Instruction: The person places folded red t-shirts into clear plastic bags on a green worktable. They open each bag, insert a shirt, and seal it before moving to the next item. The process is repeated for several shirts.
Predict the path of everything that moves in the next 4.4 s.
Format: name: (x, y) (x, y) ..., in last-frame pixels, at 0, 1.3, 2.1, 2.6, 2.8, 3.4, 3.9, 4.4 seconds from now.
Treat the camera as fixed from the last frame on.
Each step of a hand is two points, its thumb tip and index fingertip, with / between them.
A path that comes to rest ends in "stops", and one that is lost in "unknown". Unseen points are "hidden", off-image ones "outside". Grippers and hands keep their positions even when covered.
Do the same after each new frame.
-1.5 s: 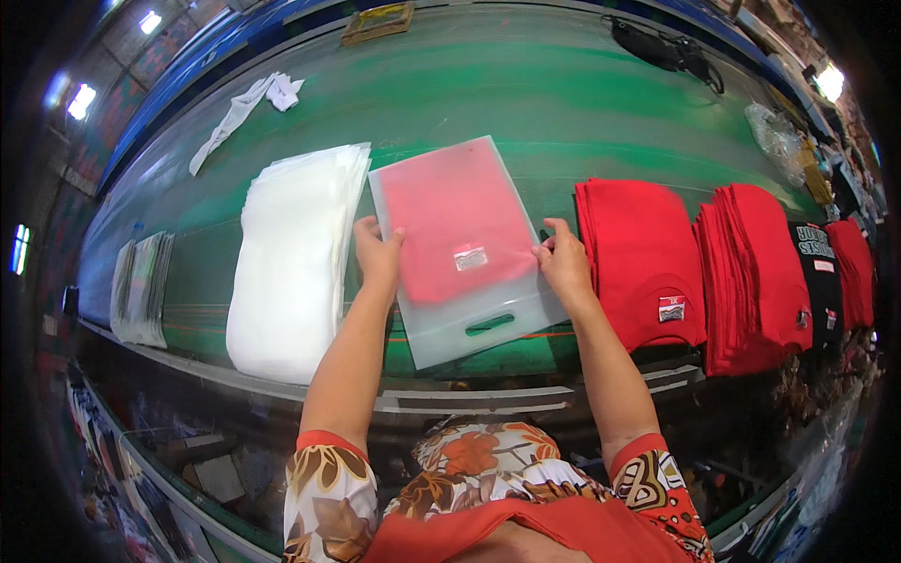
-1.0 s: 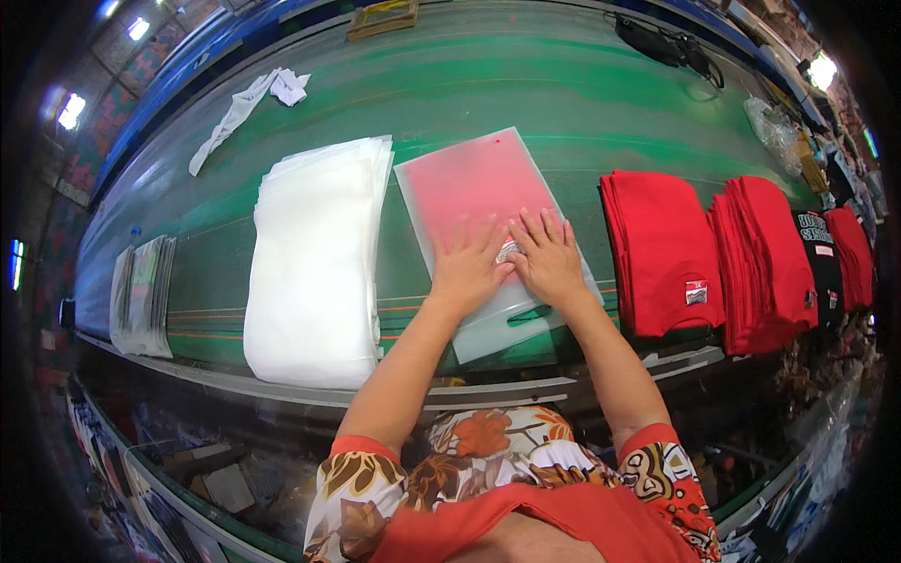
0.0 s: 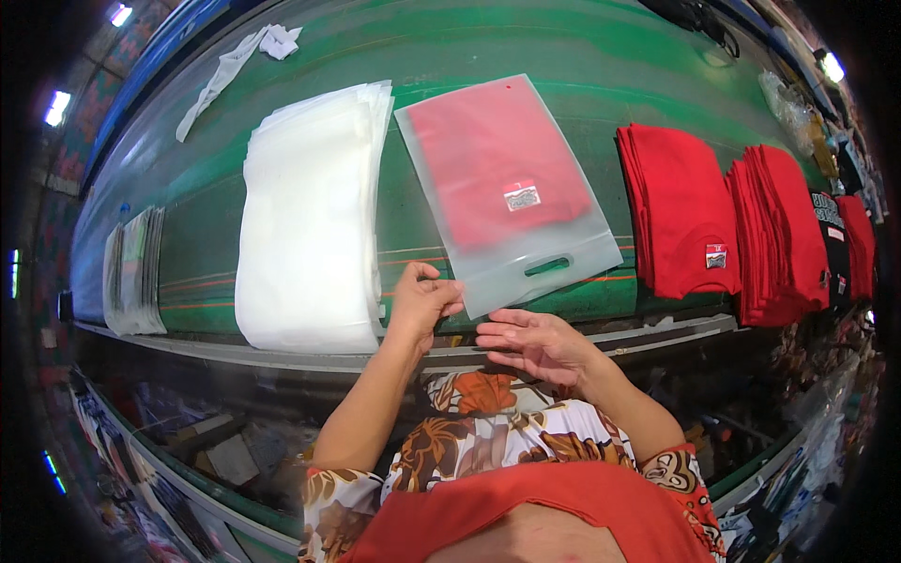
left hand: (456, 283)/(435, 272) (464, 287)/(434, 272) (474, 287)/(449, 274) (473, 289)/(448, 274) (476, 288)/(449, 270) (490, 284)/(463, 267) (495, 284)/(479, 273) (503, 278)/(481, 270)
right hand: (505, 329)/(490, 319) (478, 283)/(470, 281) (490, 282)/(484, 285) (497, 278)/(499, 281) (496, 279)/(499, 280) (509, 272)/(513, 281) (515, 272)/(517, 278) (520, 269)/(524, 276)

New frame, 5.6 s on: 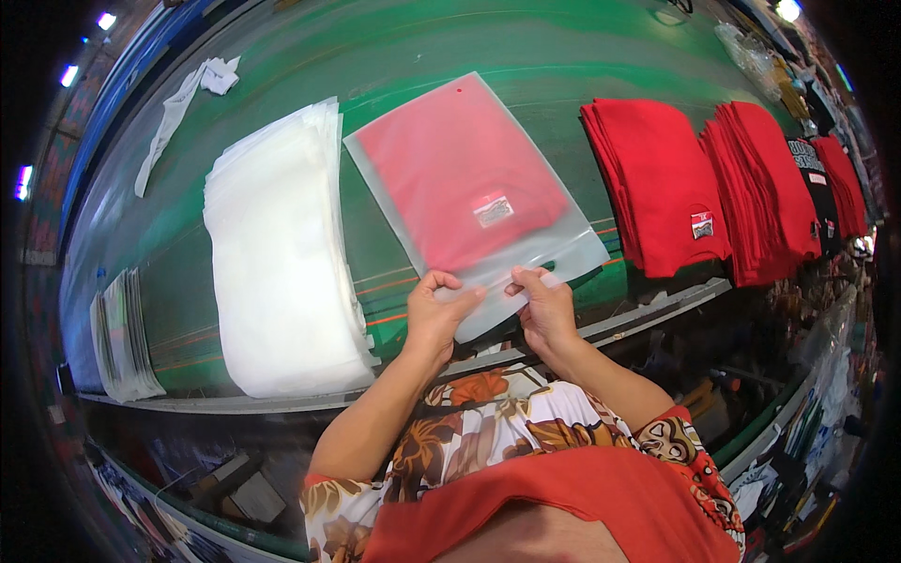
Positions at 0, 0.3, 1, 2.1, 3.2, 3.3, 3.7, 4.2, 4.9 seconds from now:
right hand: (518, 268)/(520, 274) (520, 267)/(522, 274) (527, 262)/(526, 268) (539, 257)/(541, 254) (545, 254)/(549, 247) (549, 254)/(552, 246) (559, 251)/(560, 241) (562, 246)/(563, 238) (577, 235)/(578, 235)

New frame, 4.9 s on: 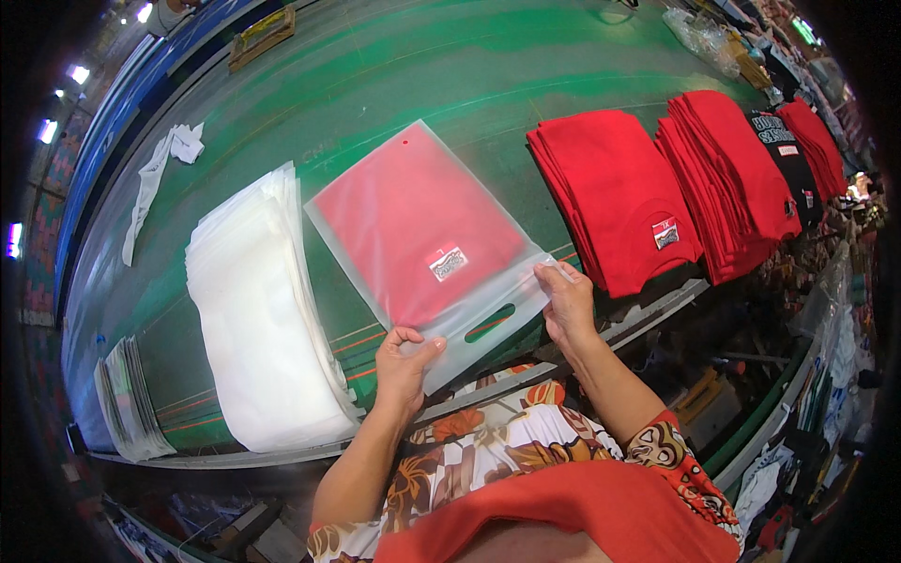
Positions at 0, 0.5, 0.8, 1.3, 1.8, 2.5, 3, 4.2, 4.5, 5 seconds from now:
red t-shirt in clear plastic bag: (428, 248) (428, 248) (422, 227) (422, 243) (423, 240) (426, 239) (439, 260) (402, 369) (304, 435) (221, 468)
left hand: (442, 342)/(418, 339) (440, 340)/(418, 334) (425, 308)/(407, 294) (409, 352)/(398, 329) (477, 363)/(458, 322) (386, 302)/(368, 297) (390, 295)/(377, 293) (344, 397)/(318, 357) (295, 470)/(240, 425) (223, 484)/(193, 453)
right hand: (539, 264)/(540, 264) (545, 254)/(545, 255) (530, 235)/(532, 236) (514, 298)/(509, 283) (489, 328)/(469, 314) (518, 229)/(520, 203) (517, 244)/(521, 205) (464, 274)/(435, 250) (384, 398)/(354, 331) (252, 450)/(231, 401)

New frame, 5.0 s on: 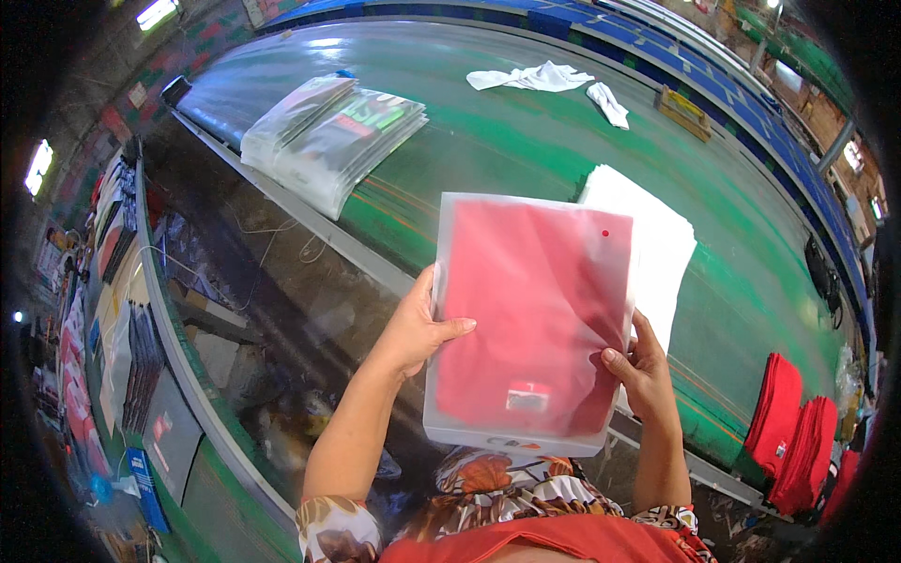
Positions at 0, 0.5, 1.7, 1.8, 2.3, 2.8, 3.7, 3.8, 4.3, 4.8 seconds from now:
red t-shirt in clear plastic bag: (529, 321) (436, 236) (349, 136) (348, 133) (345, 127) (352, 122) stops
clear plastic bag with handle: (648, 260) (648, 260) (648, 260) (648, 260) (648, 260) (648, 260) (626, 297) (624, 293) (640, 304) (706, 363)
left hand: (476, 326)/(460, 263) (396, 230)/(388, 199) (333, 124)/(340, 100) (331, 123)/(339, 97) (322, 115)/(332, 100) (372, 200)/(388, 182) (556, 340)/(573, 314) (553, 342)/(570, 313) (547, 325)/(554, 291) (639, 382)/(654, 370)
right hand: (605, 351)/(620, 304) (495, 243)/(511, 216) (378, 150)/(412, 138) (375, 153)/(406, 139) (371, 163)/(386, 150) (407, 253)/(418, 234) (661, 405)/(669, 405) (660, 377)/(670, 383) (662, 371)/(661, 380) (731, 399)/(733, 400)

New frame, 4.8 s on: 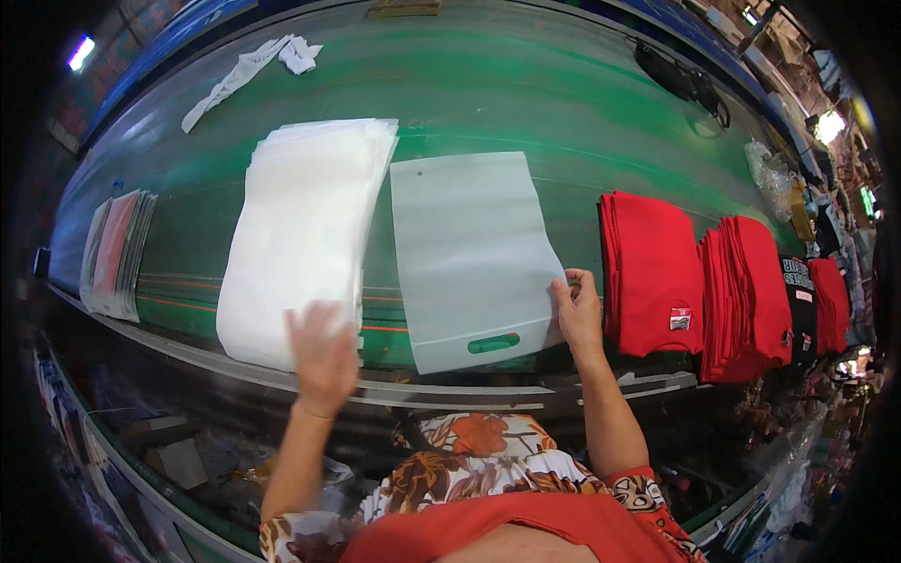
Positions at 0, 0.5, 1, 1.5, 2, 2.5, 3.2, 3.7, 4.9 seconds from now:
clear plastic bag with handle: (473, 260) (486, 256) (487, 255) (488, 255) (502, 248) stops
folded red t-shirt: (655, 272) (655, 272) (655, 272) (655, 272) (656, 273) (642, 275) (656, 273) (668, 282) (494, 237)
left hand: (345, 340)/(346, 323) (466, 327)/(461, 295) (462, 321)/(460, 290) (457, 317)/(453, 293) (586, 243)/(588, 233) (605, 212)/(599, 200) (633, 314)/(626, 269) (681, 267)/(648, 230) (505, 290)/(486, 281)
right hand: (552, 282)/(564, 278) (568, 309)/(579, 293) (569, 313)/(581, 295) (634, 352)/(642, 344) (640, 338)/(651, 322) (632, 350)/(647, 332) (640, 355)/(653, 344) (671, 352)/(658, 326) (510, 335)/(529, 302)

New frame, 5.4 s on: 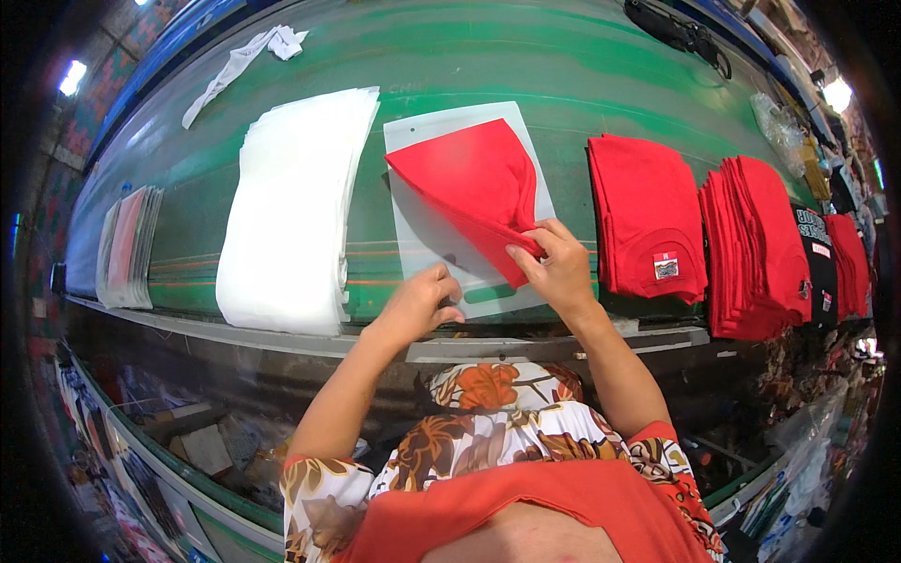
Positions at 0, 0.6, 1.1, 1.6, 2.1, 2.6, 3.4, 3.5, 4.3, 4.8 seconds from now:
clear plastic bag with handle: (458, 218) (463, 204) (469, 196) (474, 188) (480, 185) (495, 186) (497, 197) (494, 197) (497, 209) (483, 207)
folded red t-shirt: (476, 190) (554, 214) (525, 340) (553, 303) (579, 279) (542, 237) (487, 187) (484, 187) (488, 189) (479, 183)
left hand: (460, 320)/(454, 300) (453, 297)/(464, 289) (458, 289)/(466, 259) (441, 280)/(474, 232) (476, 283)/(503, 243) (528, 284)/(563, 227) (516, 327)/(555, 289) (516, 331)/(554, 292) (450, 269)/(427, 243) (433, 240)/(412, 224)
right hand: (514, 250)/(526, 237) (627, 277)/(637, 259) (662, 382)/(669, 358) (647, 357)/(656, 339) (643, 345)/(656, 330) (591, 307)/(598, 282) (502, 295)/(500, 267) (496, 278)/(489, 249) (589, 292)/(584, 287) (564, 232)/(570, 192)

